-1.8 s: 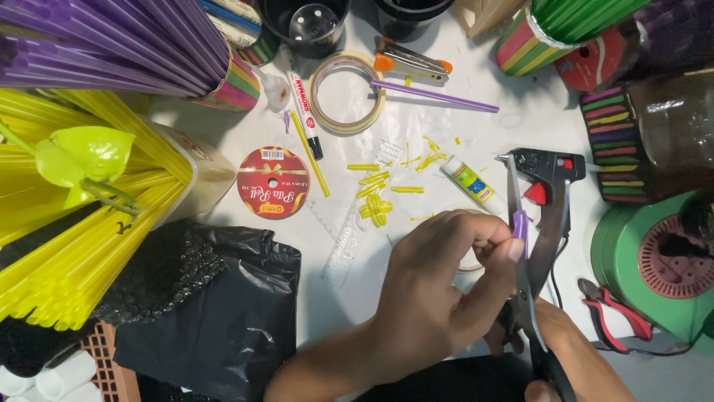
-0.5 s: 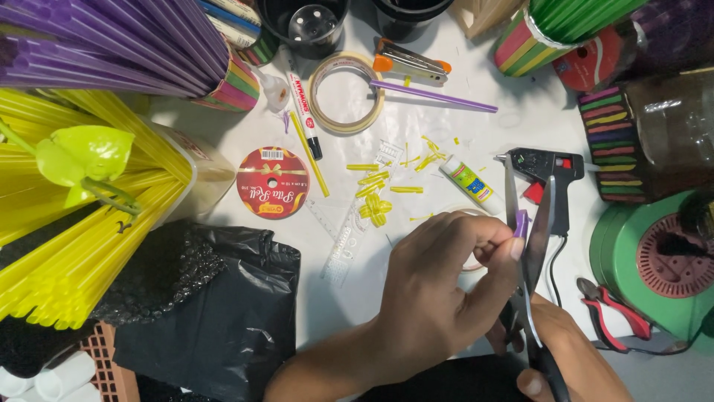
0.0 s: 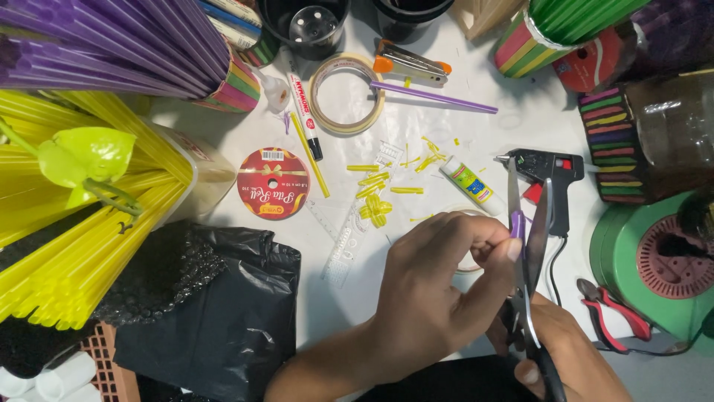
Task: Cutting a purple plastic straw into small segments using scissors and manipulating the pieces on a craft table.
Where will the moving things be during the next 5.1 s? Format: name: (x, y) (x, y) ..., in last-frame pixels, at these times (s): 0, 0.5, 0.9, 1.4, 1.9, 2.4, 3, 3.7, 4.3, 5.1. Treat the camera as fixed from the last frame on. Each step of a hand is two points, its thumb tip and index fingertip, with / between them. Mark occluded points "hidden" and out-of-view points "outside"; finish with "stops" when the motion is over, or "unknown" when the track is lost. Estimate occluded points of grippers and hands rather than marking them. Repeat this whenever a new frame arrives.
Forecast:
black-handled scissors: (523, 295) (523, 296) (530, 303) (534, 305) (535, 305) (538, 307) (536, 305) (544, 307) (530, 315) (529, 306)
short purple straw piece: (518, 228) (518, 231) (524, 239) (531, 250) (532, 254) (537, 259) (536, 259) (534, 256) (526, 241) (532, 241)
left hand: (509, 246)/(502, 252) (510, 249)/(500, 255) (515, 257)/(505, 262) (520, 268)/(512, 267) (523, 270)/(513, 271) (528, 277)/(518, 275) (528, 278)/(516, 274) (524, 267)/(512, 273) (517, 253)/(508, 260) (521, 257)/(512, 259)
right hand: (534, 360)/(508, 354) (533, 364)/(515, 358) (538, 369)/(512, 357) (544, 374)/(511, 357) (537, 366)/(505, 343) (546, 374)/(515, 354) (546, 372)/(517, 354) (558, 379)/(500, 344) (536, 385)/(493, 351) (531, 375)/(498, 347)

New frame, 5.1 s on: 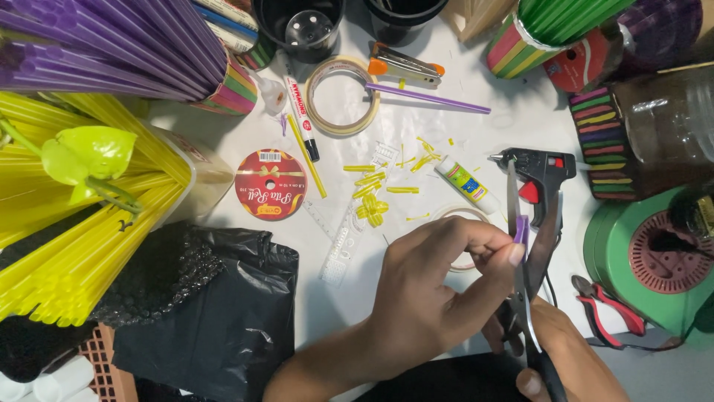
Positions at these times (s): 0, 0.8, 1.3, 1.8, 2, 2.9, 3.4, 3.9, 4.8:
short purple straw piece: (521, 233) (515, 231) (514, 232) (518, 233) (517, 233) (515, 238) (517, 243) (520, 248) (522, 257)
left hand: (511, 249)/(503, 251) (508, 248)/(500, 252) (504, 247)/(496, 251) (507, 251)/(499, 254) (506, 249)/(500, 254) (505, 255)/(497, 259) (509, 261)/(497, 266) (512, 268)/(504, 267) (515, 273)/(506, 271)
right hand: (525, 367)/(493, 342) (526, 364)/(498, 348) (527, 378)/(496, 351) (524, 369)/(489, 340) (527, 368)/(498, 354) (532, 370)/(508, 356) (534, 368)/(505, 353) (532, 369)/(501, 349) (540, 372)/(505, 339)

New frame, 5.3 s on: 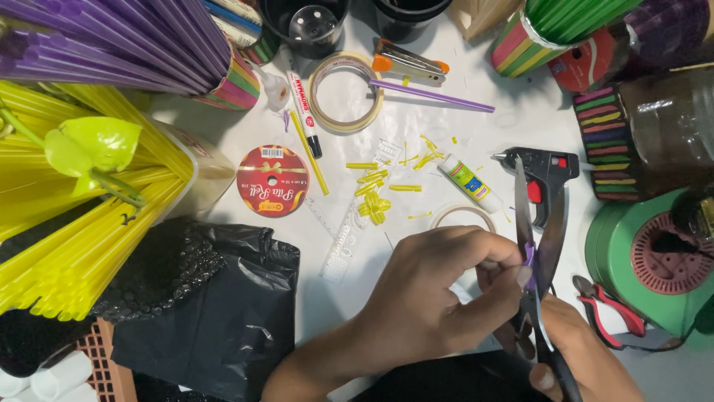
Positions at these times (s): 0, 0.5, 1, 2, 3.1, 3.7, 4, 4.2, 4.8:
black-handled scissors: (532, 304) (502, 296) (465, 281) (445, 272) (456, 289) (456, 289) (456, 289) (452, 284) (477, 303)
short purple straw piece: (530, 260) (449, 208) (461, 214) (426, 208) (536, 252) (506, 263) (489, 261) (490, 261) (469, 256)
left hand: (523, 276)/(514, 270) (443, 218)/(442, 226) (456, 221)/(451, 227) (423, 216)/(420, 219) (535, 272)/(532, 234) (504, 253)/(502, 227) (478, 239)/(470, 229) (476, 241)/(471, 227) (454, 237)/(444, 231)
right hand: (543, 369)/(496, 330) (494, 350)/(492, 329) (471, 323)/(503, 292) (464, 313)/(486, 279) (526, 270)/(533, 258) (544, 277)/(522, 260) (485, 317)/(498, 280) (470, 319)/(489, 276) (507, 352)/(516, 311)

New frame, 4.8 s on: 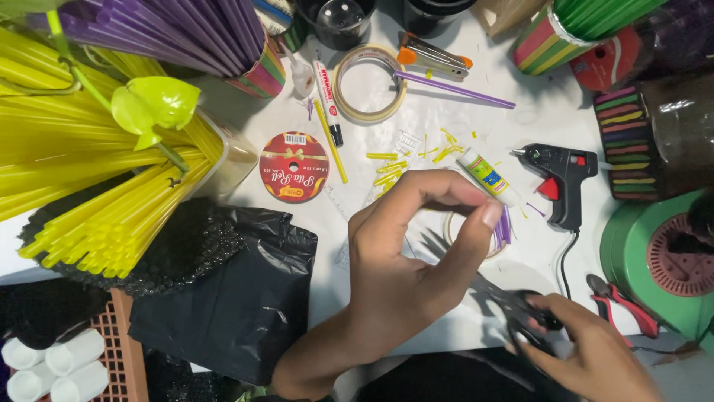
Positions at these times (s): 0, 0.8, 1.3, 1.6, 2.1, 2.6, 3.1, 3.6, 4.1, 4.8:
black-handled scissors: (491, 293) (537, 301) (539, 293) (539, 293) (541, 293) (614, 253) (706, 230) (712, 209) (697, 203) (638, 234)
short purple straw piece: (502, 226) (527, 227) (531, 231) (535, 235) (537, 235) (523, 228) (536, 246) (540, 232) (537, 237) (528, 235)
left hand: (488, 206)/(478, 201) (514, 209)/(468, 227) (522, 212)/(473, 232) (526, 215)/(475, 235) (530, 218)/(476, 237) (514, 209)/(471, 213) (545, 231)/(506, 222) (541, 238)/(522, 222) (534, 240)/(515, 214) (516, 233)/(478, 218)
right hand: (516, 345)/(526, 307) (552, 359)/(506, 354) (590, 397)/(517, 362) (586, 399)/(515, 363) (574, 391)/(506, 354) (523, 324)/(540, 300) (528, 256)/(568, 268) (533, 250)/(579, 248) (533, 260)/(605, 279) (555, 314)/(566, 285)

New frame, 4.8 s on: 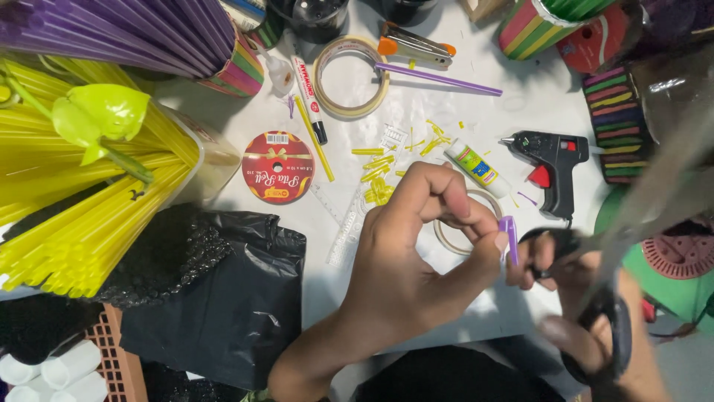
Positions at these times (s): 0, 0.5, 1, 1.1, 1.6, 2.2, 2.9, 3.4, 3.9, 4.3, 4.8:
black-handled scissors: (619, 237) (507, 272) (483, 246) (480, 246) (478, 254) (503, 275) (517, 274) (517, 270) (516, 266) (516, 262) (516, 258)
short purple straw piece: (509, 238) (478, 162) (460, 135) (453, 136) (453, 141) (483, 164) (505, 177) stops
left hand: (496, 236)/(457, 222) (471, 159)/(473, 150) (448, 143)/(448, 124) (439, 141)/(442, 124) (442, 139)/(443, 125) (475, 165)/(479, 150) (496, 186)/(501, 161) (499, 186)/(503, 162) stops
right hand: (545, 312)/(557, 281) (513, 316)/(480, 300) (488, 296)/(462, 296) (489, 297)/(460, 295) (482, 301)/(461, 296) (495, 294)/(473, 317) (508, 299)/(484, 328) (518, 302)/(487, 326) (532, 306)/(490, 323) (537, 309)/(489, 317) (539, 306)/(483, 307)

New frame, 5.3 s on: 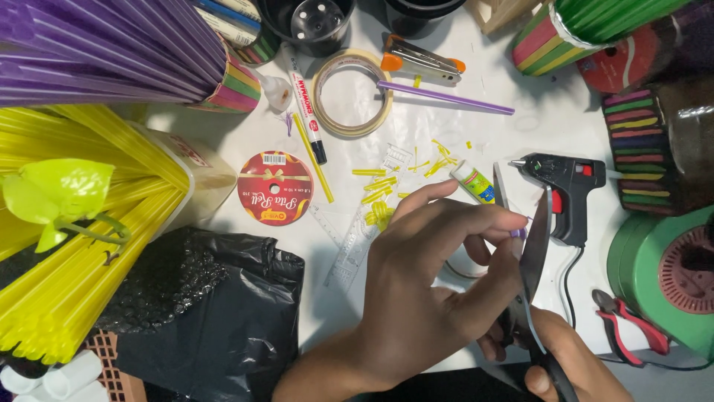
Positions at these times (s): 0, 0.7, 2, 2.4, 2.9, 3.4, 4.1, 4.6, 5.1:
black-handled scissors: (521, 308) (527, 310) (529, 314) (529, 314) (529, 314) (532, 315) (533, 313) (533, 313) (529, 324)
short purple straw piece: (519, 237) (521, 241) (523, 248) (522, 249) (523, 248) (530, 255) (535, 259) (533, 258) (522, 249)
left hand: (509, 248)/(516, 228) (509, 249)/(516, 232) (514, 244)/(520, 234) (513, 244)/(520, 233) (511, 244)/(520, 232) (517, 250)/(525, 240) (520, 252)/(531, 242) (521, 252)/(531, 240) (513, 246)/(514, 237)
right hand: (540, 368)/(484, 346) (550, 376)/(502, 363) (543, 369)/(509, 361) (542, 370)/(509, 360) (534, 367)/(508, 358) (546, 378)/(505, 363) (545, 371)/(503, 356) (546, 372)/(505, 358) (562, 397)/(499, 364)

